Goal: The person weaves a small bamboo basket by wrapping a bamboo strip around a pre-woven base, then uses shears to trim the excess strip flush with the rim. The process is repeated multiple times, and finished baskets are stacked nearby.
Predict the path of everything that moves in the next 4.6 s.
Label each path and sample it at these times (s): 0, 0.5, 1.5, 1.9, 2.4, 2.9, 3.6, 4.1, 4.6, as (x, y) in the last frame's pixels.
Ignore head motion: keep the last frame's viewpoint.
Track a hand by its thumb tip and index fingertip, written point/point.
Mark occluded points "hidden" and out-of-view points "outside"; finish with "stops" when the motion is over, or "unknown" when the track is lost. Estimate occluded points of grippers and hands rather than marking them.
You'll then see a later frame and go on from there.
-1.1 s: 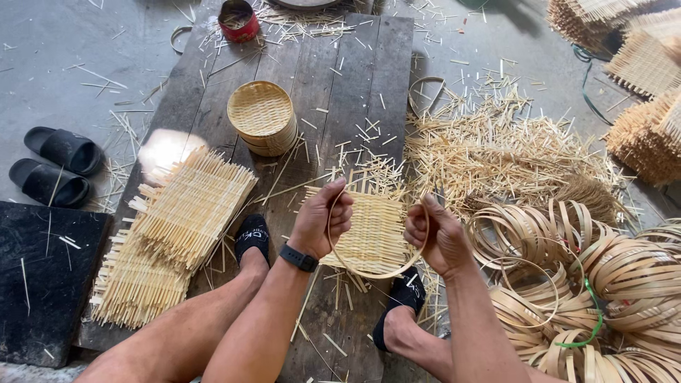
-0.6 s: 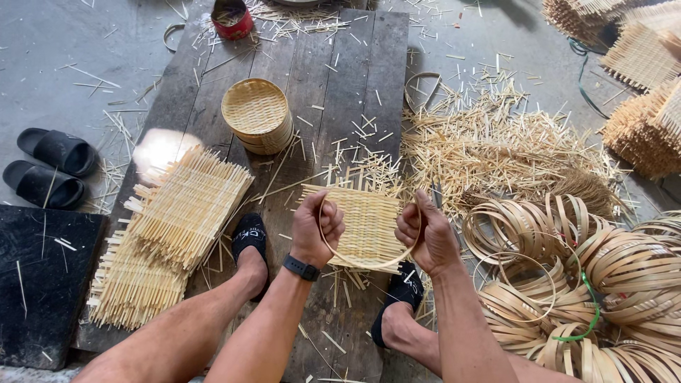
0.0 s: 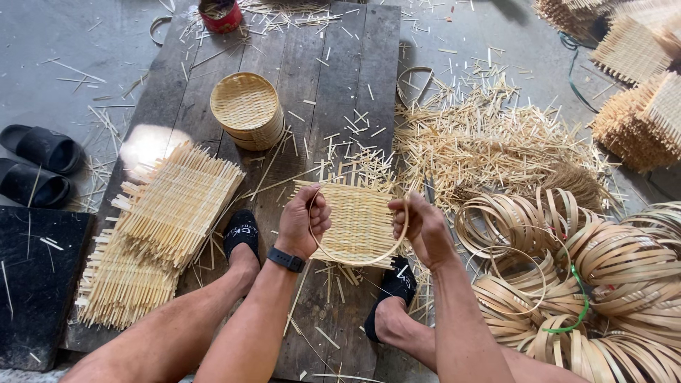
thin bamboo hoop: (359, 223) (347, 228) (347, 230) (340, 231) (339, 232) (348, 225) (343, 228) (342, 231) hidden
woven bamboo mat: (353, 223) (353, 223) (353, 223) (353, 223) (353, 223) (356, 193) (346, 199) (350, 206) (373, 234)
left hand: (314, 184)/(314, 203) (316, 214)/(313, 211) (318, 223)/(313, 217) (310, 225)/(305, 219) (311, 224)/(310, 221) (341, 201)/(341, 200) (341, 198)/(337, 202) (345, 210)/(335, 204) (348, 275)/(356, 266)
right hand: (411, 197)/(395, 211) (378, 227)/(382, 222) (378, 228)/(382, 223) (371, 228)/(373, 226) (361, 228)/(367, 213) (324, 250)/(332, 219) (351, 198)/(349, 201) (380, 173)/(371, 185) (424, 252)/(428, 258)

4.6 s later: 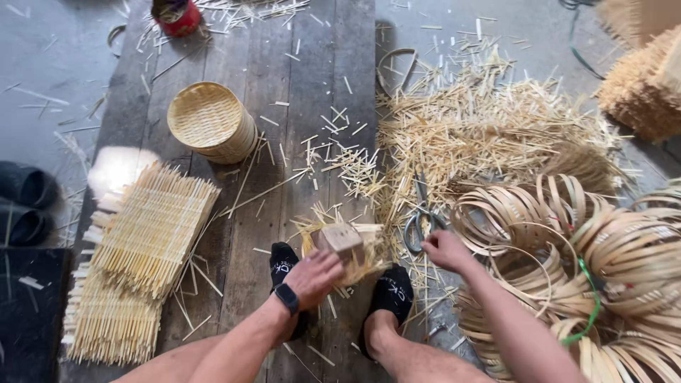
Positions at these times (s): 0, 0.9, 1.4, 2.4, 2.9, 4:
woven bamboo mat: (343, 251) (341, 224) (340, 228) (338, 229) (343, 230) (341, 224)
round wooden mold block: (340, 245) (337, 225) (340, 229) stops
large metal shears: (424, 215) (426, 243) (404, 237) (391, 245) (391, 239) (376, 230)
left hand: (335, 281)/(341, 272) (357, 247)/(355, 215) (353, 255)/(365, 227) (352, 252)/(340, 218) (349, 256)/(346, 218) (350, 250)/(341, 213)
right hand: (422, 244)/(428, 248) (409, 254)/(420, 268) (392, 251)/(404, 258) (390, 263)/(411, 252) (404, 247)/(414, 244) (391, 237)/(400, 233)

